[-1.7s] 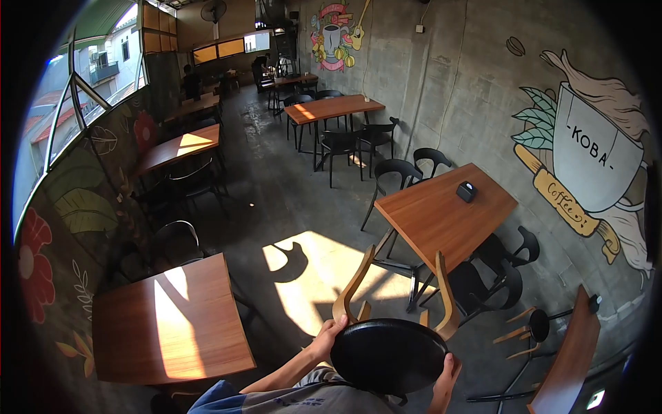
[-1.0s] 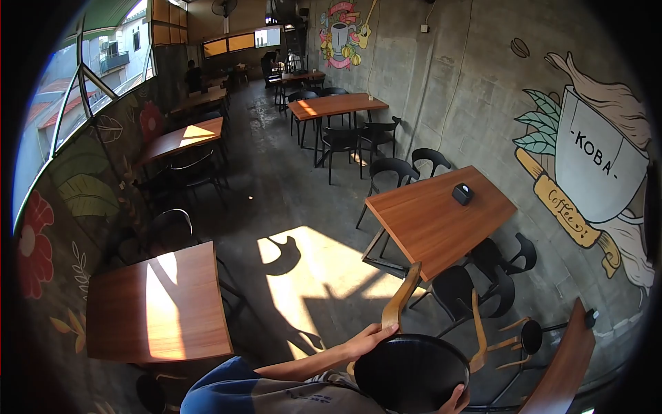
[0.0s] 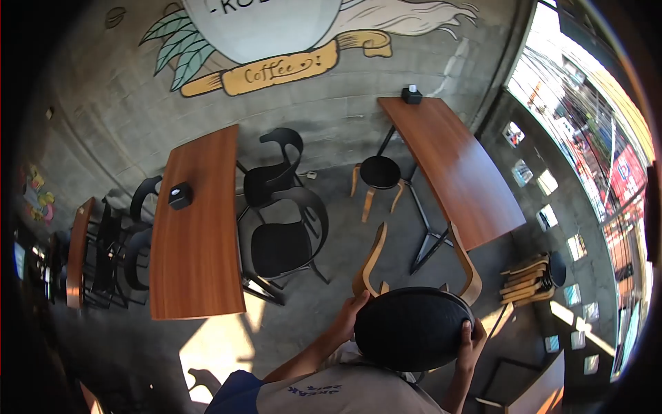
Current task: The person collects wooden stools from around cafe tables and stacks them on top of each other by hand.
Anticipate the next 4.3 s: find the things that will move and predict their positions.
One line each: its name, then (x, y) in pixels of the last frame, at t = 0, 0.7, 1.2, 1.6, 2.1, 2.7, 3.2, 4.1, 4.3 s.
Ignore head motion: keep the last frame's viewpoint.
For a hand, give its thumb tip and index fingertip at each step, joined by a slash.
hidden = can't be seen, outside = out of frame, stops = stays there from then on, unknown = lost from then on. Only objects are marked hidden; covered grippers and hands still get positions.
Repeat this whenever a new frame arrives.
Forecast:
wooden stool with round black seat: (414, 323) (488, 313) (535, 320) (545, 310) (575, 262) (583, 258) (581, 259) (573, 263) (574, 265)
left hand: (364, 290)/(379, 300) (486, 268)/(483, 280) (548, 283)/(539, 294) (546, 283)/(540, 287) (584, 236)/(579, 239) (591, 237)/(586, 238) (584, 239)/(580, 241) (574, 245)/(571, 246) (573, 239)/(571, 239)
right hand: (467, 321)/(469, 324) (519, 338)/(510, 349) (549, 350)/(540, 357) (560, 337)/(553, 337) (585, 286)/(575, 293) (590, 280)/(582, 284) (590, 277)/(585, 277) (578, 277)/(576, 284) (579, 278)/(577, 286)

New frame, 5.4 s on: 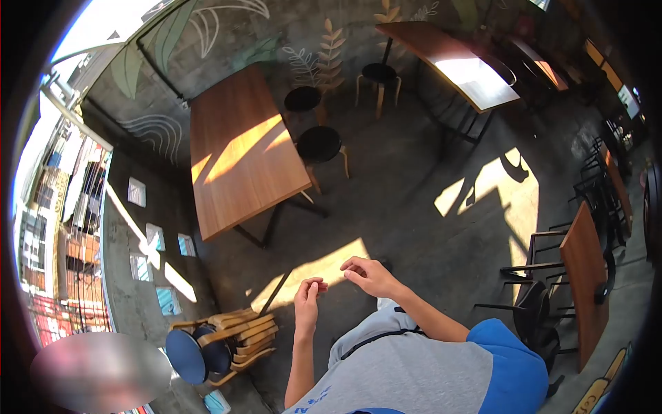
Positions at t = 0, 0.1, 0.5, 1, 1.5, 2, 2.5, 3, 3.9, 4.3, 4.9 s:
wooden stool with round black seat: (379, 76) (379, 76) (379, 76) (379, 76) (379, 76) (379, 76) (379, 76) (379, 76) (380, 80) (379, 74) (372, 50)
left hand: (314, 283)/(322, 281) (343, 244)/(349, 243) (436, 144)/(437, 145) (453, 123)/(454, 121) (410, 49)/(412, 45) (400, 37)/(402, 39) (377, 45)/(379, 45) (344, 80)/(346, 82) (380, 67)/(374, 73) (377, 60)/(373, 69) (366, 40)/(363, 46)
right hand: (347, 273)/(344, 269) (382, 241)/(378, 238) (466, 165)/(465, 160) (471, 136)/(468, 129) (442, 54)/(440, 52) (423, 34)/(422, 33) (409, 33)/(409, 31) (400, 40)/(403, 37) (401, 37)/(405, 34) (401, 36)/(405, 33) (392, 40)/(397, 41)

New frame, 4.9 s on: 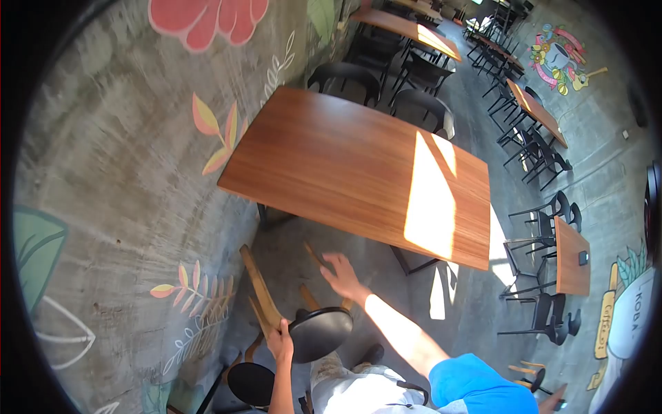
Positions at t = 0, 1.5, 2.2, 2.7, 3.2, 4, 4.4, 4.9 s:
wooden stool with round black seat: (312, 329) (541, 395) outside outside outside outside outside outside
left hand: (283, 319)/(283, 324) (551, 366)/(543, 370) (551, 403)/(544, 405) outside outside outside outside outside
right hand: (323, 271)/(325, 258) (538, 408)/(536, 411) outside outside outside outside outside outside

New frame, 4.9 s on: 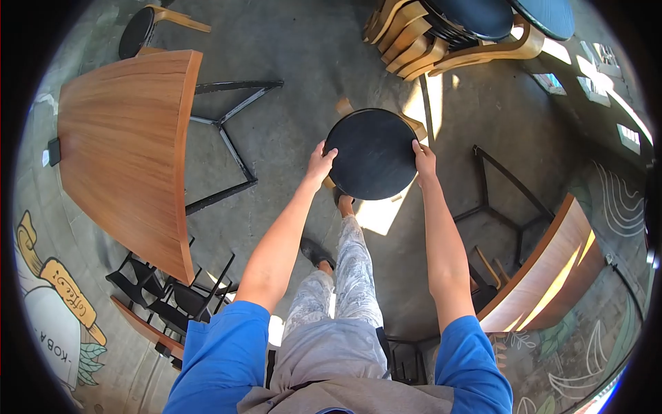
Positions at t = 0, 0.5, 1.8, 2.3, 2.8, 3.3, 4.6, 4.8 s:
wooden stool with round black seat: (371, 153) (386, 140) stops
wooden stool with round black seat: (129, 204) (129, 204) (129, 204) (129, 204) (129, 204) (141, 192) (104, 334) (101, 361)
left hand: (336, 148)/(328, 141) (297, 219)/(296, 221) (163, 351)/(164, 346) (107, 322)/(109, 318) (137, 245)/(138, 244) (131, 204)/(137, 200) (90, 350)/(91, 345) (92, 383)/(89, 374)
right hand: (414, 140)/(415, 143) (360, 217)/(361, 209) (153, 341)/(155, 336) (97, 324)/(97, 321) (81, 229)/(76, 221) (74, 203)/(70, 194) (132, 327)/(125, 312) (124, 347)/(116, 334)

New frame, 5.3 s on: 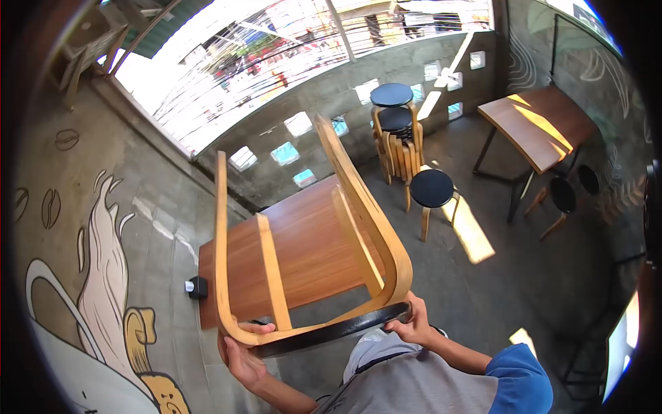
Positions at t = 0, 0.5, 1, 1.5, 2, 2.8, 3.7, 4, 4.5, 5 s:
wooden stool with round black seat: (323, 310) (414, 283) (437, 252) (473, 189) (463, 166) (429, 168) (433, 184) stops
left hand: (220, 337)/(232, 317) (349, 257)/(358, 234) (393, 219)/(401, 205) (444, 174)/(441, 181) (434, 143)/(434, 150) (413, 150)/(412, 156) (419, 172)/(415, 170) (420, 164)/(421, 165) (460, 141)/(465, 145) (549, 209)/(545, 219)
right hand: (382, 324)/(389, 306) (499, 295)/(480, 304) (506, 259)/(497, 278) (519, 181)/(515, 196) (500, 170)/(491, 173) (452, 170)/(453, 178) (448, 188)/(453, 193) (440, 166)/(442, 168) (447, 138)/(450, 129) (540, 195)/(550, 187)

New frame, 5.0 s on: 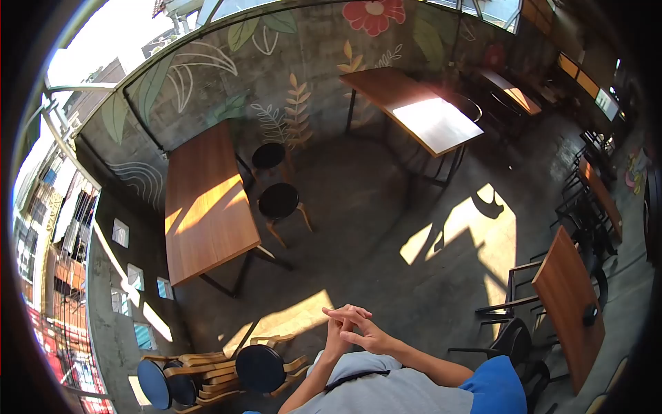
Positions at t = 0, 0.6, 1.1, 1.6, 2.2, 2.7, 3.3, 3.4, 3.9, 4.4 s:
wooden stool with round black seat: (269, 157) (269, 157) (269, 157) (269, 157) (269, 157) (268, 157) (271, 147) (276, 139) (308, 111) (305, 124)
left hand: (354, 311)/(362, 315) (363, 237)/(368, 231) (291, 125)/(292, 125) (258, 152)/(255, 154) (235, 143)/(226, 135) (234, 146)/(225, 139) (233, 144)/(224, 137) (233, 143)/(223, 138) (293, 154)/(297, 157) (310, 193)/(314, 189)
right hand: (343, 334)/(331, 312) (362, 225)/(357, 219) (307, 131)/(305, 129) (292, 134)/(291, 134) (296, 149)/(297, 153) (280, 143)/(282, 149) (279, 140)/(287, 142) (281, 138)/(287, 139) (310, 105)/(311, 108) (311, 95)/(300, 105)

